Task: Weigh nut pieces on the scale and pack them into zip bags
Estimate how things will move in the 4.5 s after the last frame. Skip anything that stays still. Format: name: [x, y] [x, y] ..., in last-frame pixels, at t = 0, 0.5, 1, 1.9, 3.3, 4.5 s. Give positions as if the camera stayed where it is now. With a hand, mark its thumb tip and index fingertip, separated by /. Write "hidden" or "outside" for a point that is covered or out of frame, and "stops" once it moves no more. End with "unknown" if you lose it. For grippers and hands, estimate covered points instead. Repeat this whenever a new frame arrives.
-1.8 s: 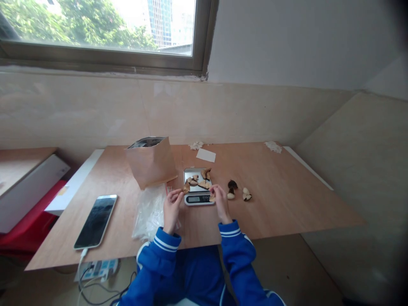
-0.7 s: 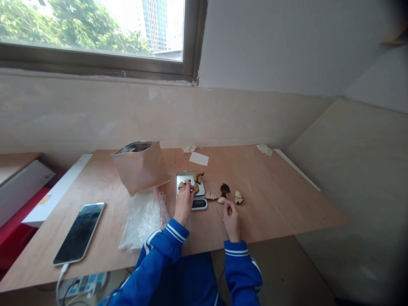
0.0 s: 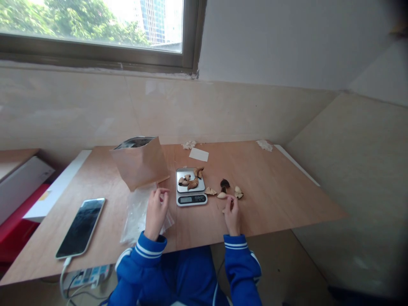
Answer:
clear zip bag with red seal: hidden hidden hidden [173, 201] [170, 189] [170, 187]
bunch of brown dried pieces: [192, 180] [192, 180] [192, 180] [192, 180] [181, 182] [170, 188]
left hand: [167, 193]/[169, 193] [159, 206]/[158, 206] [157, 208]/[155, 204] [162, 206]/[163, 198] [163, 183]/[170, 182] [161, 182]/[165, 176]
right hand: [229, 198]/[226, 197] [227, 198]/[226, 197] [227, 198]/[225, 197] [181, 200]/[181, 207] [173, 184]/[176, 180] [189, 168]/[190, 164]

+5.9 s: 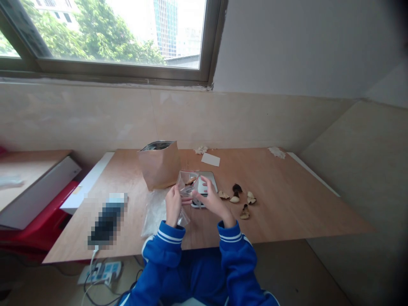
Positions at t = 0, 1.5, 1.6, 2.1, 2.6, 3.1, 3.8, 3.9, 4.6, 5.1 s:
clear zip bag with red seal: [187, 189] [194, 204] [195, 203] [197, 195] [196, 196] [198, 196] [200, 195] [199, 197] [198, 195] [198, 198]
bunch of brown dried pieces: [189, 184] [197, 206] [199, 207] [201, 202] [198, 203] [201, 202] [202, 202] [202, 203] [200, 199] [199, 203]
left hand: [179, 184]/[183, 183] [186, 193]/[187, 200] [182, 190]/[183, 198] [178, 185]/[180, 186] [174, 183]/[175, 182] [176, 185]/[177, 187] [179, 188]/[179, 187] [180, 188]/[180, 188] [178, 186]/[178, 187] [183, 189]/[183, 189]
right hand: [194, 190]/[199, 176] [207, 187]/[199, 191] [209, 186]/[200, 189] [218, 186]/[208, 188] [216, 187]/[209, 185] [222, 186]/[216, 186] [222, 185]/[217, 186] [222, 185]/[217, 186] [217, 187]/[215, 187] [213, 188]/[209, 187]

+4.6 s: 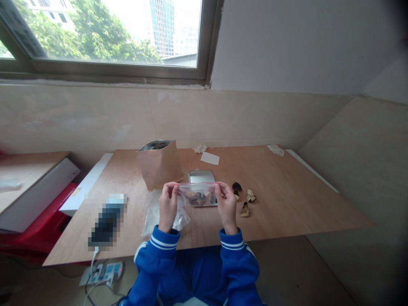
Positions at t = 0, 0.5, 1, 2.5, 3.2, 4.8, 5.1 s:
clear zip bag with red seal: [198, 194] [198, 197] [197, 197] [196, 202] [195, 201] [225, 167] [228, 168]
bunch of brown dried pieces: [200, 198] [199, 202] [196, 201] [196, 206] [195, 205] [227, 171] [229, 171]
left hand: [177, 186]/[178, 186] [183, 188]/[183, 188] [180, 187]/[180, 188] [190, 194]/[191, 194] [193, 194]/[193, 194] [176, 190]/[187, 195] [180, 193]/[190, 200]
right hand: [216, 186]/[215, 186] [213, 186]/[209, 185] [211, 188]/[208, 187] [201, 193]/[200, 195] [196, 192]/[196, 194] [239, 152]/[235, 162] unknown

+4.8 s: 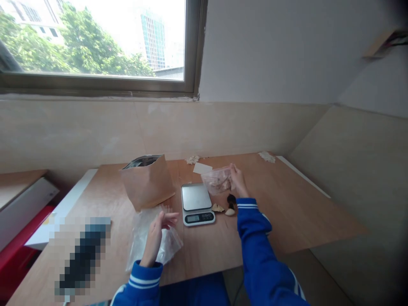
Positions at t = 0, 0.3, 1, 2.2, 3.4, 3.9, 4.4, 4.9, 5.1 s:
clear zip bag with red seal: [217, 180] [221, 181] [228, 182] stops
bunch of brown dried pieces: [220, 184] [223, 184] [228, 183] stops
dark brown dried piece: [231, 200] [231, 200] [233, 194] [192, 191] stops
flat pale dried piece: [218, 208] [218, 208] [218, 208] [221, 203] [204, 198] stops
rounded cream dried piece: [230, 212] [230, 212] hidden hidden [218, 202] [196, 204] stops
curled tan and dark dried piece: [242, 230] [242, 230] [242, 230] [242, 230] [242, 230] [242, 230] [241, 226] [188, 200] [189, 202]
left hand: [165, 211]/[178, 215] [170, 215]/[182, 221] [174, 217]/[184, 225] [168, 219]/[177, 226] [158, 227]/[167, 233] stops

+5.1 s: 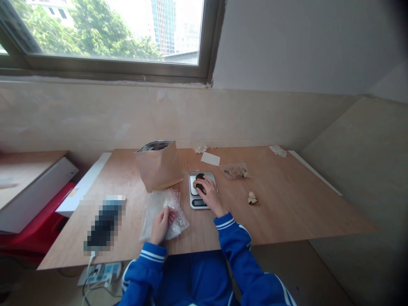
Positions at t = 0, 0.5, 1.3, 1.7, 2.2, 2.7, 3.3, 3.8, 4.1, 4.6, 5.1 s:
clear zip bag with red seal: hidden hidden hidden hidden hidden hidden hidden hidden [170, 215] [179, 219] [178, 191]
flat pale dried piece: [211, 185] [211, 185] [211, 185] [211, 185] [211, 185] [211, 185] [214, 190] [239, 203] stops
lobed cream and dark dried piece: [252, 199] [251, 200] [241, 198] [210, 177] stops
left hand: [170, 206]/[177, 213] [170, 207]/[177, 213] [170, 206]/[177, 213] [170, 207]/[177, 213] [170, 204]/[177, 211] [158, 145]/[157, 135] [167, 154]/[169, 149] [174, 199]/[173, 201] [180, 206]/[176, 213] [184, 210]/[183, 218] [173, 184]/[172, 195]
right hand: [199, 187]/[195, 183] [246, 202]/[249, 194] [238, 199]/[239, 193] [212, 177]/[212, 174] [229, 193]/[226, 190] [220, 196]/[217, 188] [211, 195]/[212, 195] [238, 207]/[239, 207] [226, 210]/[223, 210] [187, 213]/[186, 212] [203, 186]/[200, 181]

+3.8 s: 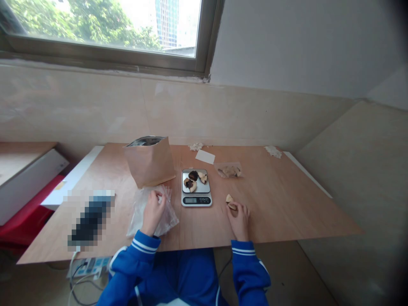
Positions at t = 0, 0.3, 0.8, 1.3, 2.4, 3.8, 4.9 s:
clear zip bag with red seal: hidden [160, 212] [168, 216] [167, 188] [174, 189] stops
left hand: [165, 195]/[163, 197] [170, 203]/[166, 210] [173, 207]/[172, 215] [162, 180]/[161, 191] [168, 180]/[168, 191] [167, 182]/[166, 193] [168, 183]/[168, 194]
right hand: [229, 205]/[230, 205] [217, 209]/[214, 208] [176, 210]/[176, 209] [194, 183]/[192, 179] [195, 177]/[190, 172] [194, 187]/[192, 178] [224, 199]/[224, 192]

